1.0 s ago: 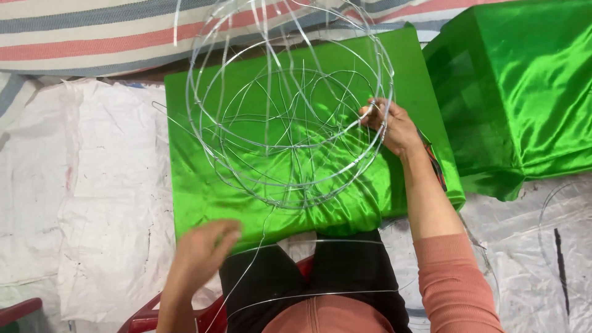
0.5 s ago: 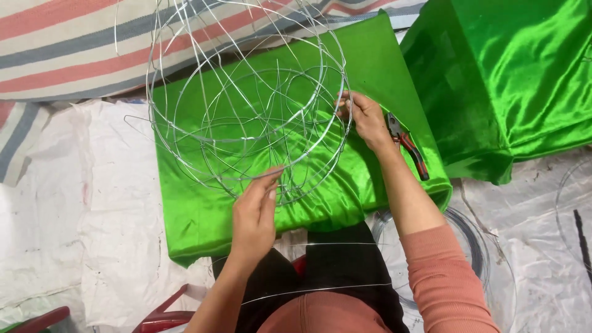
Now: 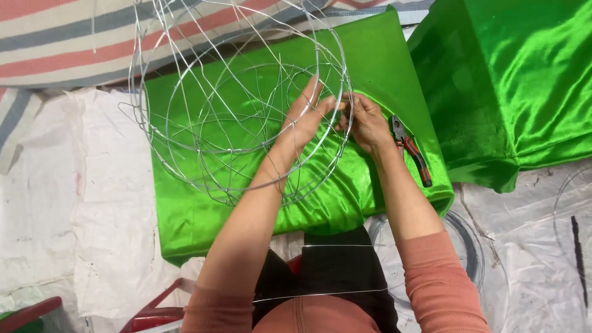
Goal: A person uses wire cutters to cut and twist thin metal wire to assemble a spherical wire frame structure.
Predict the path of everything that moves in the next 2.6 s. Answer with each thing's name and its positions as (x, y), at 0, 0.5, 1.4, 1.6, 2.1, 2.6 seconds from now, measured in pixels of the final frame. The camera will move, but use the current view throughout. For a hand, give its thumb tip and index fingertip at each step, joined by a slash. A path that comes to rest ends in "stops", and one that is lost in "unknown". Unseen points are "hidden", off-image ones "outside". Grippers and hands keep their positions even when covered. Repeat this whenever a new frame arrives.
spherical wire frame: (245, 104) (258, 118) (282, 112) (285, 110) (268, 110) (260, 106)
left hand: (333, 99)/(318, 77) (360, 110)/(358, 65) (286, 162)/(297, 136) (278, 192)/(292, 167) (217, 231)/(223, 215) (283, 217)/(283, 201)
right hand: (354, 97)/(343, 94) (354, 96)/(347, 99) (363, 141)/(365, 124) (365, 163)/(365, 150) (353, 146)/(350, 135) (329, 175)/(333, 161)

